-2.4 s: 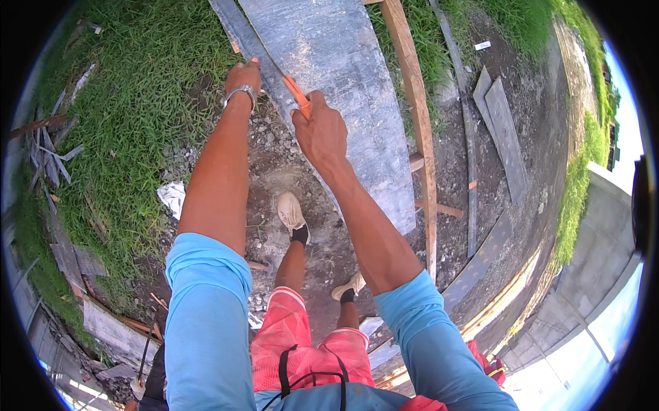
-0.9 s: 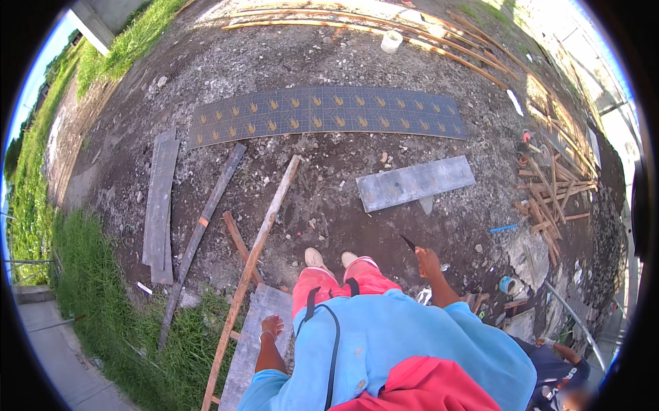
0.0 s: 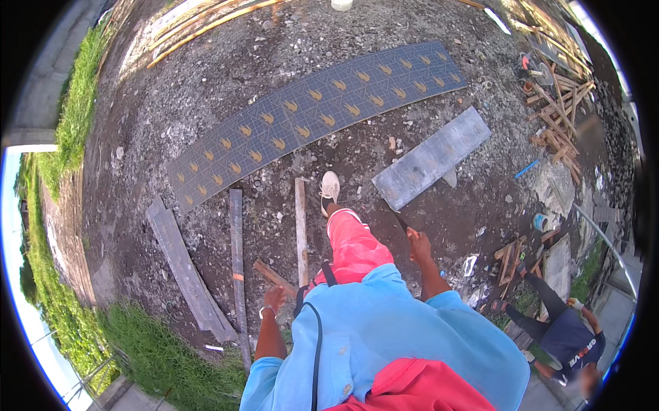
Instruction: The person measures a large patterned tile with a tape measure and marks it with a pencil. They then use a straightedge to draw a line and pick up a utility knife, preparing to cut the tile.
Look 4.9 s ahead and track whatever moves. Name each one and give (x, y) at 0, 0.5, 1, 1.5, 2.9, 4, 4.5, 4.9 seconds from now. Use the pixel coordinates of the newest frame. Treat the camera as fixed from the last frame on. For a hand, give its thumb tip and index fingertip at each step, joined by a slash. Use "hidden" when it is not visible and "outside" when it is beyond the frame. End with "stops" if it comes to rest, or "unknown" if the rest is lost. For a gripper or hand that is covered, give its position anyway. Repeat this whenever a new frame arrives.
hand saw with orange handle: (403, 223) (381, 163) (331, 284) (293, 271) (303, 259) (314, 263) (307, 269) (315, 263)
left hand: (280, 286)/(282, 285) (237, 175)/(239, 175) (246, 177)/(248, 177) (233, 162)/(236, 164) (248, 155)/(250, 156) stops
right hand: (410, 233)/(413, 238) (383, 173)/(388, 176) (324, 294)/(324, 297) (290, 271)/(289, 272) (295, 266)/(303, 265) (299, 272)/(310, 279) (293, 275)/(301, 282) (297, 273)/(310, 278)

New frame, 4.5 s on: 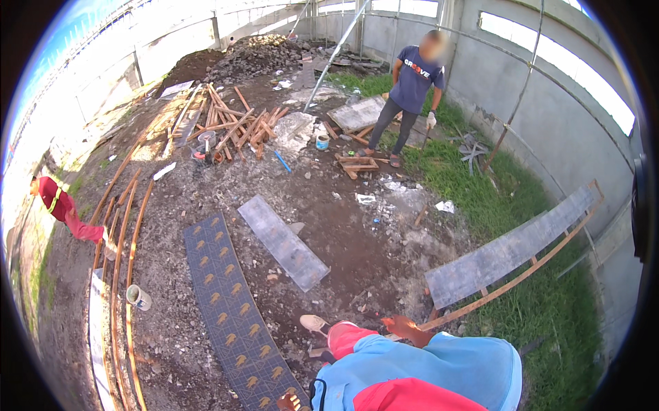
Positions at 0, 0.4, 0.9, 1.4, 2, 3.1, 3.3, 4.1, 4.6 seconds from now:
hand saw with orange handle: (379, 320) (372, 313) (373, 311) (371, 312) (360, 309) (265, 298) (244, 298) (266, 332) (274, 301)
long dark board with yellow crocodile pattern: (229, 307) (229, 307) (229, 307) (229, 307) (229, 307) (229, 307) (229, 307) (242, 333) (254, 354)
left hand: (286, 381)/(290, 383) (286, 380)/(290, 382) (286, 380)/(289, 382) (285, 381)/(289, 382) (286, 385)/(290, 386) (349, 372)/(356, 372) (351, 365)/(360, 369) (268, 386)/(254, 390) (248, 388)/(233, 395)
right hand: (386, 328)/(392, 322) (382, 325)/(386, 315) (384, 322)/(388, 315) (381, 323)/(386, 314) (375, 319)/(378, 309) (283, 299)/(283, 295) (264, 298)/(262, 293) (287, 321)/(276, 319) (290, 301)/(284, 293)

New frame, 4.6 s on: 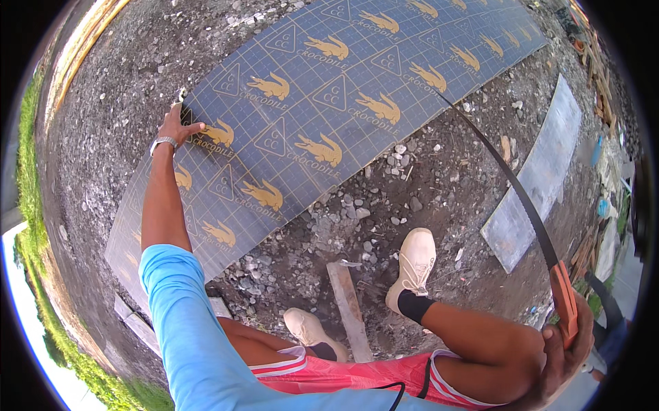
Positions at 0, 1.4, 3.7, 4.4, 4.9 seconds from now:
hand saw with orange handle: (535, 221) hidden hidden hidden (542, 29)
long dark board with yellow crocodile pattern: (299, 115) (293, 100) (327, 145) (344, 148) (322, 134)
left hand: (202, 128)/(177, 103) (121, 169)/(103, 182) (140, 247)/(113, 256) (133, 260)/(112, 257) (156, 175)/(137, 150)
right hand: (555, 330)/(578, 298) outside/(582, 374) (620, 135)/(618, 105) (626, 218)/(633, 186) (534, 123)/(553, 111)

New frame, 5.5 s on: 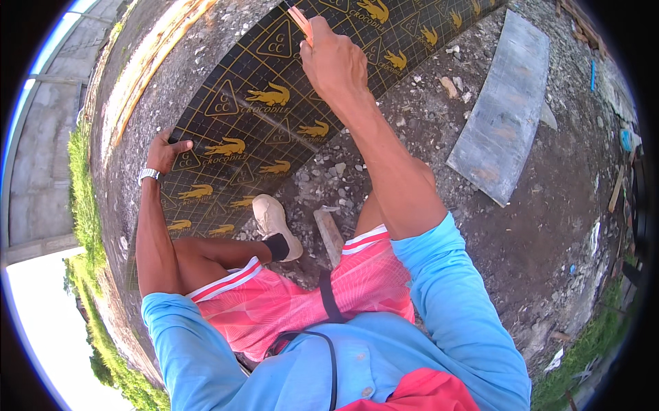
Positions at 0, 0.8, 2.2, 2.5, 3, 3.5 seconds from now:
hand saw with orange handle: (291, 12) (290, 12) (252, 115) (256, 126) (256, 120) (251, 115)
long dark board with yellow crocodile pattern: (280, 115) (272, 99) (264, 90) stops
left hand: (190, 145)/(188, 132) (186, 126)/(172, 113) (200, 65)/(197, 77) stops
right hand: (306, 45)/(317, 33) (309, 47)/(318, 39) (276, 146)/(277, 118) (283, 161)/(282, 133) (281, 155)/(282, 127) (272, 147)/(274, 120)

